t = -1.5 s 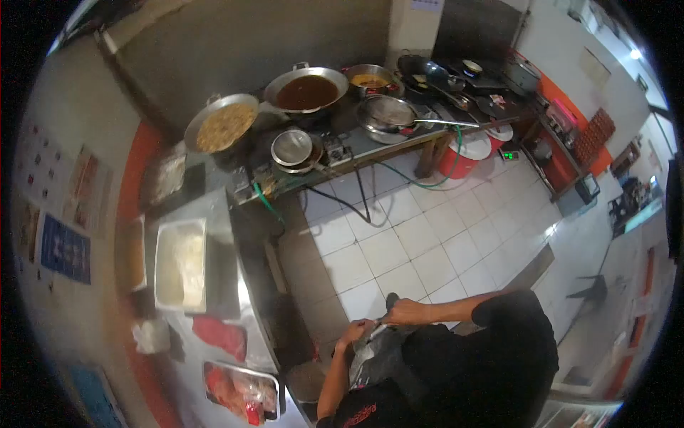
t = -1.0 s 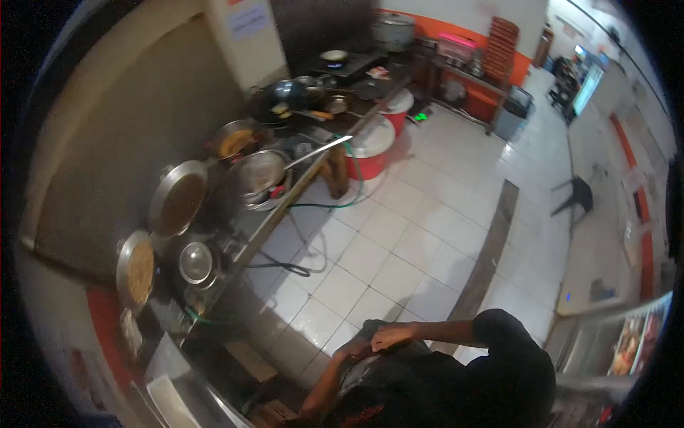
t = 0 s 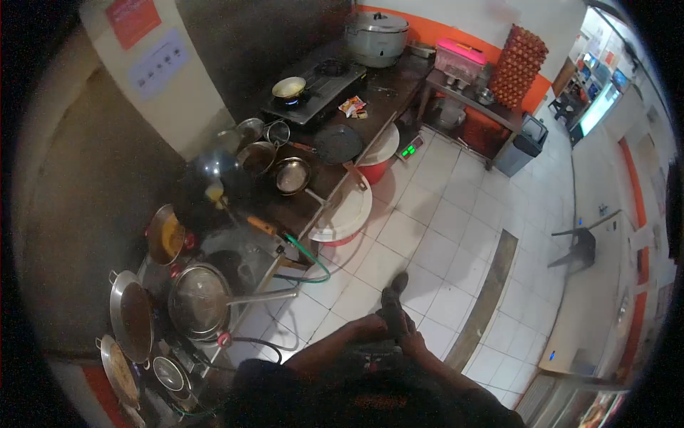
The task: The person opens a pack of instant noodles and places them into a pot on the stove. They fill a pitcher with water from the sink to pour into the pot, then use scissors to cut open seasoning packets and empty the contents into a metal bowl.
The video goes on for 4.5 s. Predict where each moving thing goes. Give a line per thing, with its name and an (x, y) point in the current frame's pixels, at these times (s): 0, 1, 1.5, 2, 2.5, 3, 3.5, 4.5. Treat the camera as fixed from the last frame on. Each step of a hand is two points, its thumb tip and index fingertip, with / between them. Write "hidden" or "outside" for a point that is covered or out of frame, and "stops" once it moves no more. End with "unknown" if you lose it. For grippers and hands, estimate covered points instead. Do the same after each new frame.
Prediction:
instant noodle wrapper: hidden hidden hidden (472, 44) (478, 53) (435, 51) (416, 81) (350, 51)
left hand: (383, 332)/(384, 331) (399, 100)/(401, 102) (462, 45)/(463, 49) (467, 35)/(467, 36) (463, 42)/(462, 40) (442, 47)/(430, 51) (420, 77)/(412, 83) (350, 54)/(347, 54)
right hand: (396, 337)/(399, 317) (469, 95)/(466, 94) (477, 64)/(478, 64) (477, 44)/(476, 45) (483, 52)/(480, 55) (445, 56)/(439, 51) (422, 83)/(417, 82) (351, 48)/(351, 45)

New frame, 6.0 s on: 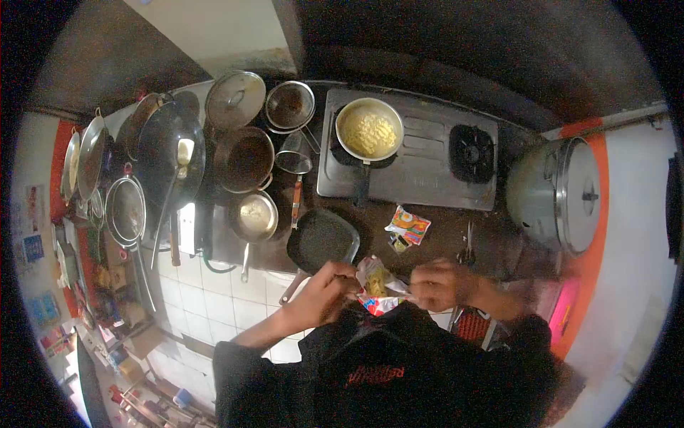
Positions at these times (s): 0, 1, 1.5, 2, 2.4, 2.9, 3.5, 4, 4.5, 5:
instant noodle wrapper: (378, 287) (357, 197) (356, 122) (343, 112) (342, 114) (331, 116) (306, 123) (332, 125) (343, 117) (378, 94)
yellow noodle block: (376, 281) (364, 198) (357, 131) (347, 122) (344, 121) (344, 119) (376, 133) stops
silver seasoning packet: hidden hidden hidden hidden hidden hidden (312, 125) (337, 127) (386, 134) (437, 243)
left hand: (352, 301)/(358, 285) (341, 180)/(362, 175) (325, 116)/(350, 111) (312, 112)/(327, 101) (312, 120)/(330, 108) (312, 124)/(316, 115) (286, 127)/(290, 118) (311, 129)/(316, 123) (309, 113)/(314, 108) (358, 109)/(369, 96)
right hand: (411, 304)/(407, 297) (392, 160)/(394, 156) (373, 152)/(356, 128) (365, 135)/(357, 119) (354, 141)/(349, 123) (353, 135)/(348, 117) (386, 108)/(389, 100) (334, 133)/(351, 114) (383, 140)/(391, 139) (436, 241)/(447, 238)

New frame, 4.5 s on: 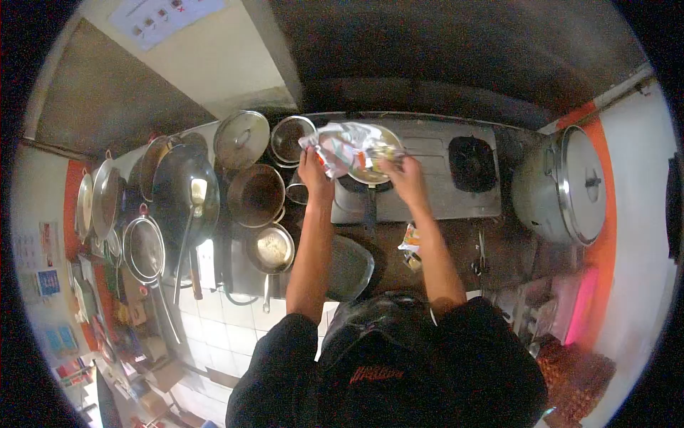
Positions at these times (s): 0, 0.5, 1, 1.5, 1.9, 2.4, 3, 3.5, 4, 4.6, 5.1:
instant noodle wrapper: (342, 148) (369, 124) (312, 218) (329, 282) (329, 286) (332, 294) (374, 274) (382, 275) stops
silver seasoning packet: (385, 157) (449, 255) stops
mesh strainer with wooden handle: (297, 190) (297, 190) (297, 190) (297, 190) (297, 190) (297, 190) (297, 190) (303, 190) (303, 190) (309, 201) (365, 152)
left hand: (311, 147)/(315, 142) (355, 139)/(363, 125) (295, 228)/(284, 220) (307, 286)/(303, 277) (303, 286)/(306, 278) (310, 292)/(311, 283) (364, 262)/(366, 255) (319, 239)/(309, 235) (326, 240)/(314, 240) (320, 247)/(324, 248) (374, 245)/(380, 243)
right hand: (382, 164)/(390, 162) (448, 253)/(459, 248) (377, 203)/(369, 211) (395, 207)/(386, 216) (401, 215)/(395, 225) (387, 211)/(381, 219) (385, 202)/(379, 208) (400, 259)/(402, 255) (337, 260)/(338, 257) (328, 250)/(328, 231) (396, 198)/(391, 186)

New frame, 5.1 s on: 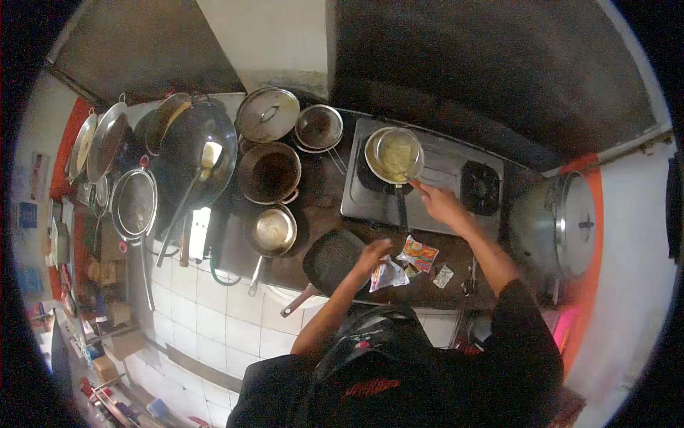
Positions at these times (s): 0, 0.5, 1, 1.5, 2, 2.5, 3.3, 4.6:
mesh strainer with wooden handle: (400, 151) (408, 152) (410, 146) (410, 149) (406, 140) (403, 146) (403, 149) (362, 151)
left hand: (386, 242)/(391, 242) (399, 227)/(403, 229) (398, 227)/(401, 228) (397, 227)/(401, 229) (397, 226)/(401, 230) (398, 230)/(402, 234) (393, 226)/(398, 231) (353, 262)/(354, 256)
right hand: (425, 196)/(421, 185) (443, 192)/(438, 186) (442, 179)/(440, 174) (449, 176)/(446, 176) (439, 169)/(436, 164) (438, 178)/(434, 175) (446, 177)/(441, 172) (430, 219)/(424, 206)

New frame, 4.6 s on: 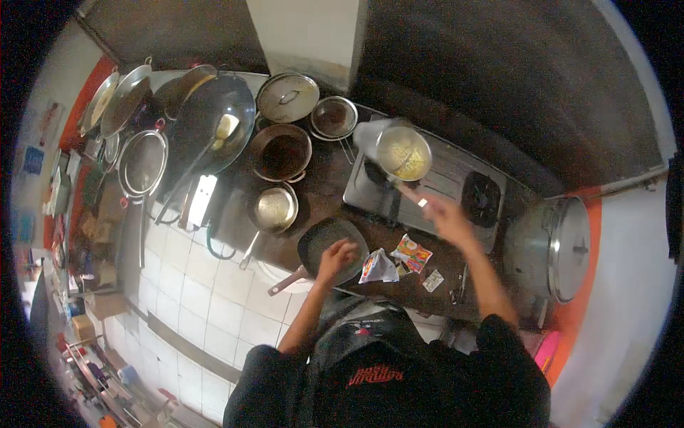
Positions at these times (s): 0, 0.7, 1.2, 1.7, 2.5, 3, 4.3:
mesh strainer with wooden handle: (373, 139) (325, 186) hidden hidden hidden hidden hidden
left hand: (348, 244)/(350, 240) (284, 410)/(285, 401) outside (220, 423)/(223, 422) (120, 407)/(121, 405) (129, 411)/(130, 409) (82, 393)/(82, 390)
right hand: (428, 209)/(424, 197) (308, 226)/(308, 212) (243, 339)/(251, 342) (137, 364)/(142, 363) (122, 360)/(122, 360) (92, 372)/(94, 371) unknown

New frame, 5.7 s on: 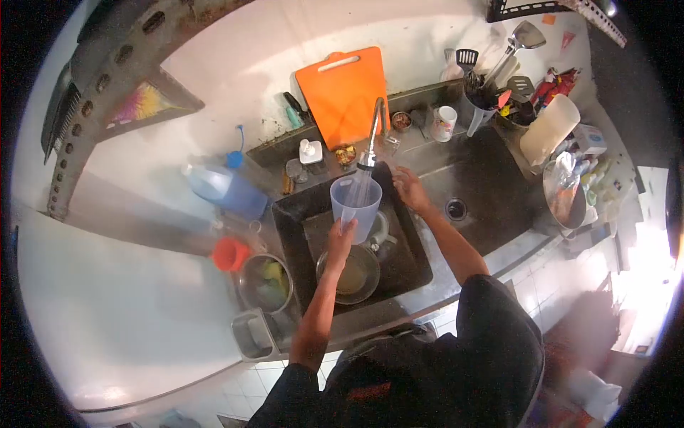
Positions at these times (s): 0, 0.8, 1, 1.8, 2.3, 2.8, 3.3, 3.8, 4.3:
translucent plastic pitcher: (355, 207) (359, 216) (356, 219) (359, 215) (363, 213) (365, 212) (365, 205) (371, 212) (383, 227)
left hand: (354, 221)/(353, 220) (354, 232)/(355, 235) (353, 236)/(353, 238) (351, 236)/(352, 242) (356, 234)/(357, 238) (351, 233)/(353, 246) (352, 227)/(356, 228) (361, 219)/(366, 218) (372, 239)/(375, 234)
right hand: (396, 185)/(395, 178) (407, 191)/(406, 193) (400, 185)/(397, 190) (396, 160)/(387, 153) (374, 155)/(366, 155) (390, 147)/(386, 148) (392, 155)/(397, 138) (389, 148)/(394, 132) (383, 158)/(384, 139)

